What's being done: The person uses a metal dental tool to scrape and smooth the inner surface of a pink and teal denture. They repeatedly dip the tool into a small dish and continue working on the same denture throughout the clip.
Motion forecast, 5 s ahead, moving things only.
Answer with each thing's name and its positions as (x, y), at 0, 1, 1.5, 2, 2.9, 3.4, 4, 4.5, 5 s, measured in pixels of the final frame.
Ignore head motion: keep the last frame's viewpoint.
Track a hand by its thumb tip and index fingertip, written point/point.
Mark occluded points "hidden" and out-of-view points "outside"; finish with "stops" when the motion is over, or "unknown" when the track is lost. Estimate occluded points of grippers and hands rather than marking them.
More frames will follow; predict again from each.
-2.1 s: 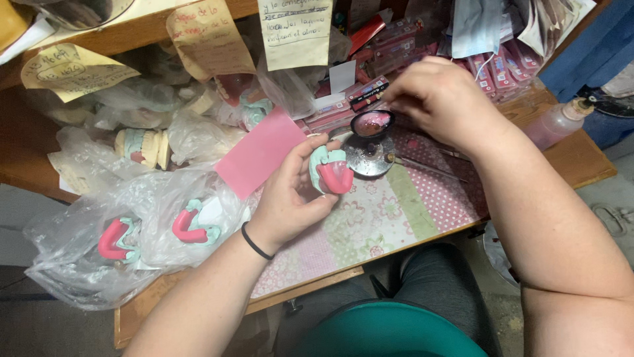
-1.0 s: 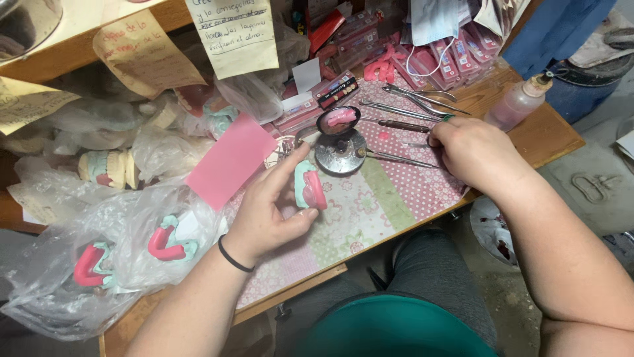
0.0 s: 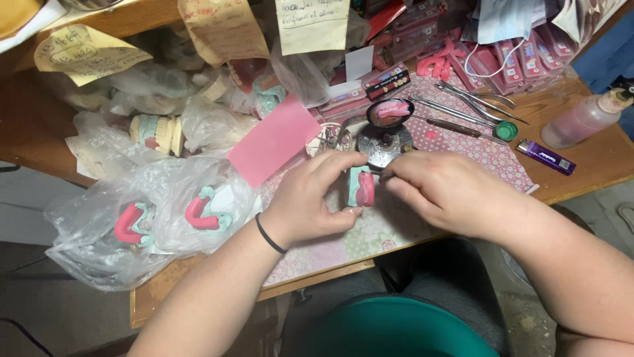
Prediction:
teal dental cast with pink wax denture: (362, 187) (362, 190) (362, 191) (362, 191) (361, 187) (360, 185) (347, 167) (350, 170) (352, 172)
flat metal wax knife: (390, 176) (374, 174) (374, 174) (374, 175) (376, 188) (375, 191) (374, 187) (425, 108) (442, 133)
left hand: (353, 212)/(365, 161) (354, 214)/(367, 164) (356, 214)/(367, 165) (357, 214)/(368, 166) (354, 211)/(365, 163) (353, 209)/(363, 161) (346, 191)/(341, 142) (349, 194)/(350, 148) (353, 197)/(350, 146)
right hand: (389, 186)/(403, 190) (369, 219)/(402, 188) (369, 220)/(397, 186) (368, 219)/(397, 188) (368, 213)/(390, 187) (367, 210)/(392, 192) (369, 198)/(400, 197) (425, 98)/(465, 98) (436, 146)/(430, 137)

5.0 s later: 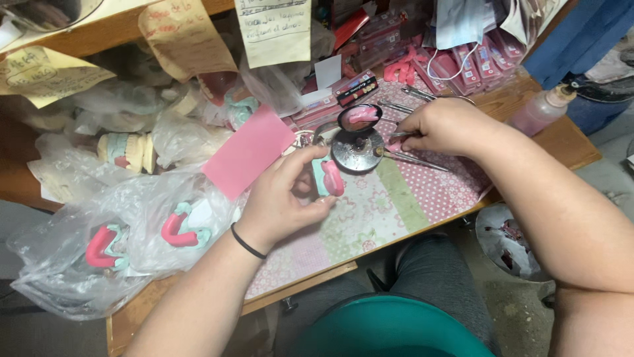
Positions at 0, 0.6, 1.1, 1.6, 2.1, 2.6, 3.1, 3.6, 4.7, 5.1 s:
flat metal wax knife: (408, 135) (406, 108) (383, 101) (373, 152) (354, 174) (354, 176) (354, 174) (354, 179) (378, 111) (368, 134)
right hand: (407, 147)/(400, 139) (413, 110)/(411, 100) (377, 106)/(373, 102) (387, 152)/(363, 144) (345, 207)/(369, 182) (345, 199)/(372, 184) (345, 200)/(375, 186) (343, 202)/(375, 192) (380, 100)/(410, 110) (374, 102)/(415, 106)

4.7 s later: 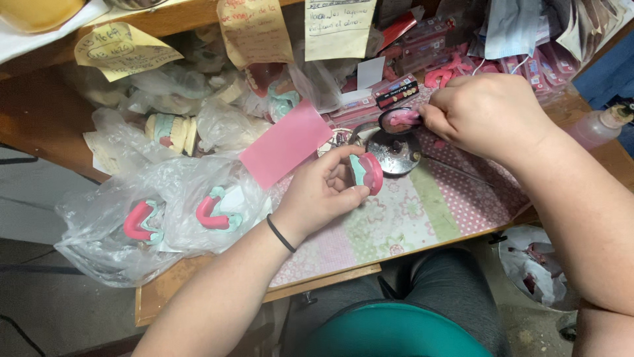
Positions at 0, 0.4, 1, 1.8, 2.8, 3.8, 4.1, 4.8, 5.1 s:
flat metal wax knife: (422, 115) (410, 137) (391, 174) (389, 174) (385, 179) hidden hidden (389, 170) (387, 171)
left hand: (366, 191)/(367, 155) (365, 191)/(366, 157) (366, 194)/(369, 155) (365, 193)/(367, 158) (361, 189)/(359, 154) (355, 173)/(358, 160) (357, 176)/(358, 163) (365, 186)/(357, 160) (365, 187)/(356, 161)
right hand: (427, 105)/(456, 117) (419, 106)/(462, 114) (377, 203)/(403, 180) (377, 201)/(403, 185) (376, 188)/(402, 187) (420, 108)/(465, 110) (400, 163)/(417, 152) (372, 204)/(411, 177) (373, 204)/(405, 179)

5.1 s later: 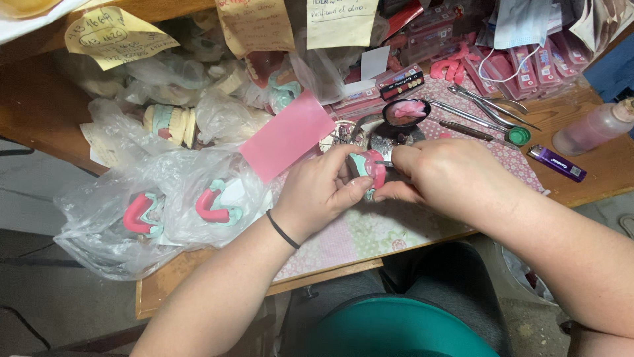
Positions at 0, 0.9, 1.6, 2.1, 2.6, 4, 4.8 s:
teal dental cast with pink wax denture: (369, 172) (368, 171) (363, 165) (365, 167) (367, 169) (363, 168) (357, 159)
flat metal wax knife: (391, 165) (391, 170) (394, 158) (428, 109) hidden (385, 170) hidden
left hand: (369, 180)/(359, 154) (367, 176)/(360, 156) (362, 168)/(353, 159) (363, 169)/(354, 161) (364, 171)/(357, 161) (362, 170)/(350, 164) (353, 156)/(357, 160)
right hand: (376, 198)/(410, 172) (376, 194)/(406, 178) (381, 184)/(419, 171) (434, 100)/(472, 110) (394, 177)/(421, 163) (373, 190)/(406, 184) (399, 153)/(419, 145)

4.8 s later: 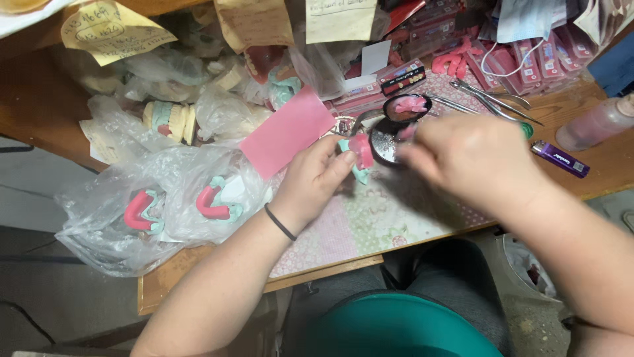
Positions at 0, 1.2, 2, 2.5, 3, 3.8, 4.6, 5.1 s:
teal dental cast with pink wax denture: (358, 155) (363, 152) (361, 157) (368, 159) (376, 164) (375, 215) (374, 222) (376, 225)
flat metal wax knife: hidden (497, 95) (476, 133) (481, 135) (485, 136) (508, 148) stops
left hand: (353, 152)/(357, 156) (375, 178)/(358, 119) (372, 180)/(348, 128) (378, 186)/(357, 131) (383, 189)/(377, 130) (357, 231)/(392, 183) (356, 237)/(395, 192) (354, 235)/(383, 210)
right hand: (401, 148)/(421, 141) (515, 97)/(503, 86) (477, 139)/(473, 132) (477, 140)/(478, 139) (476, 140)/(477, 139) (389, 210)/(386, 185) (377, 215)/(378, 200) (370, 223)/(369, 202)

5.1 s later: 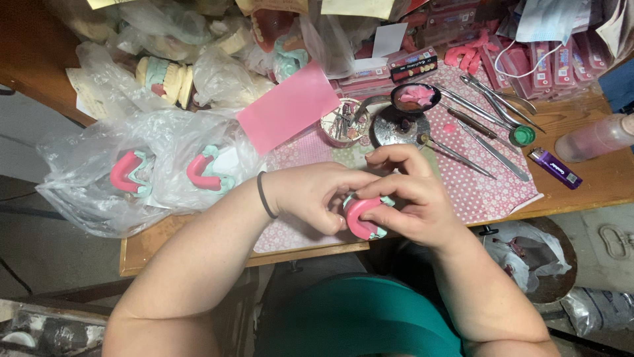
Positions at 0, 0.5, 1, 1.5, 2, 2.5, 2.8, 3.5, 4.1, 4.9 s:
teal dental cast with pink wax denture: (367, 216) (367, 216) (373, 169) (371, 149) (373, 154) (376, 166) (376, 166) (380, 170) stops
thin metal dental spatula: (463, 159) (463, 159) (463, 159) (464, 157) (487, 157) (478, 135) (482, 139) (476, 130) (431, 175) (434, 175)
left hand: (343, 224)/(375, 202) (347, 225)/(385, 195) (366, 196)/(380, 135) (377, 179)/(371, 115) (376, 184)/(375, 125) (373, 195)/(376, 137) (372, 195)/(378, 137) (375, 197)/(384, 140) (377, 204)/(386, 139) (379, 204)/(390, 139)
right hand: (361, 214)/(362, 192) (364, 214)/(366, 191) (410, 187)/(415, 165) (474, 169)/(473, 165) (474, 150)/(482, 141) (468, 133)/(457, 123) (472, 135)/(455, 128) (483, 131)/(474, 123) (438, 185)/(430, 177) (444, 184)/(434, 173)

